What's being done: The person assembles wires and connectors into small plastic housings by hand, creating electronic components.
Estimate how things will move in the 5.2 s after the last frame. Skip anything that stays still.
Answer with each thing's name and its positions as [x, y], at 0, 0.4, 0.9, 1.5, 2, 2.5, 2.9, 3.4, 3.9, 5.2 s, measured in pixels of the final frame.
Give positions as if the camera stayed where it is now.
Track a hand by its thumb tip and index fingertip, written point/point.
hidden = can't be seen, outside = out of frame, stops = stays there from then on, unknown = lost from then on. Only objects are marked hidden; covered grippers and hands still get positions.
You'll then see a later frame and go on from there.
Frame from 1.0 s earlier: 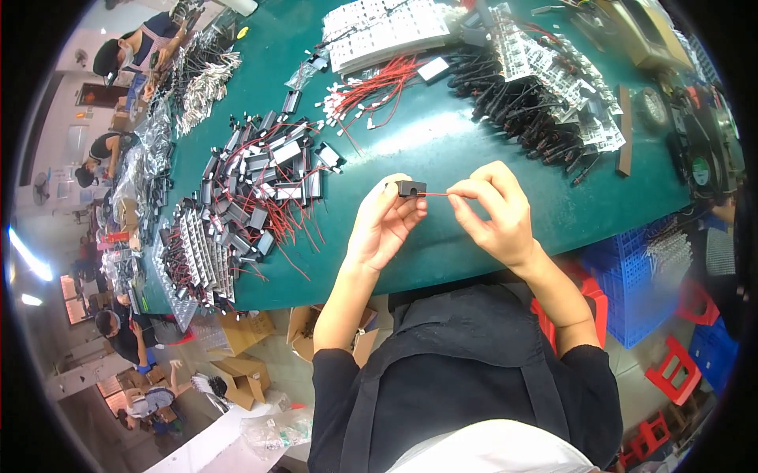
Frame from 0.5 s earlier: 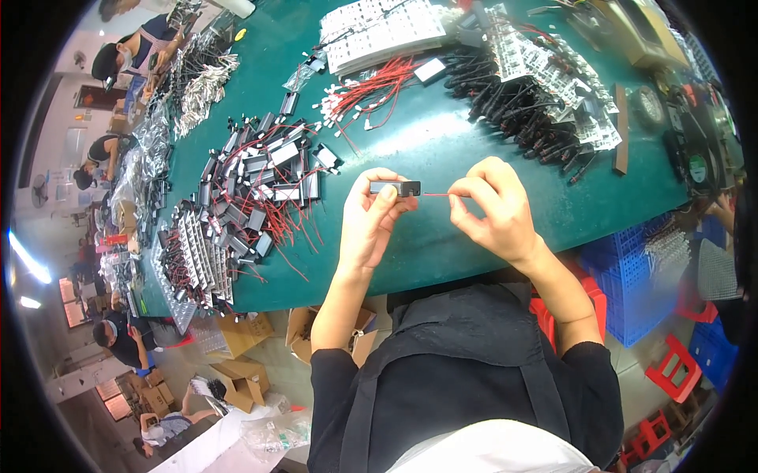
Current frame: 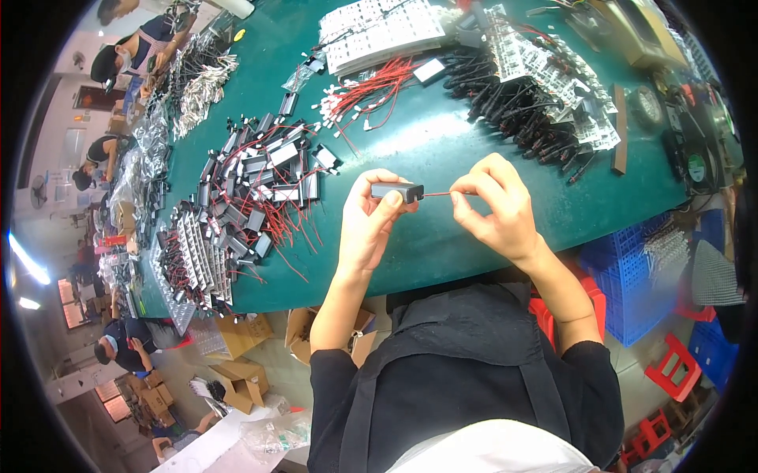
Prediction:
small black plastic housing: [398, 193] [401, 194] [404, 192] [423, 197] [420, 194] hidden hidden hidden hidden hidden
small black plastic housing: [429, 70] [429, 70] [429, 70] [429, 70] [429, 70] [406, 126] [389, 171] [382, 200] [374, 190] [395, 202]
thin red and black wire with connector: [437, 194] [435, 201] [434, 199] [426, 199] [417, 191] [190, 162] hidden hidden hidden hidden
thin red and black wire with connector: hidden hidden hidden hidden hidden hidden hidden hidden [422, 151] [401, 206]
left hand: [397, 194]/[392, 176] [408, 199]/[395, 176] [409, 192]/[402, 178] [406, 183]/[422, 185] [401, 198]/[391, 194] [174, 177]/[171, 184] [248, 205]/[230, 192] [401, 198]/[370, 173] [386, 200]/[379, 173] [405, 213]/[399, 196]
right hand: [458, 196]/[462, 192] [454, 206]/[456, 201] [448, 202]/[449, 197] [439, 210]/[438, 177] [434, 195]/[431, 179] [421, 67]/[423, 58] [402, 187]/[398, 158] [406, 147]/[400, 140] [437, 159]/[443, 145] [422, 205]/[412, 183]

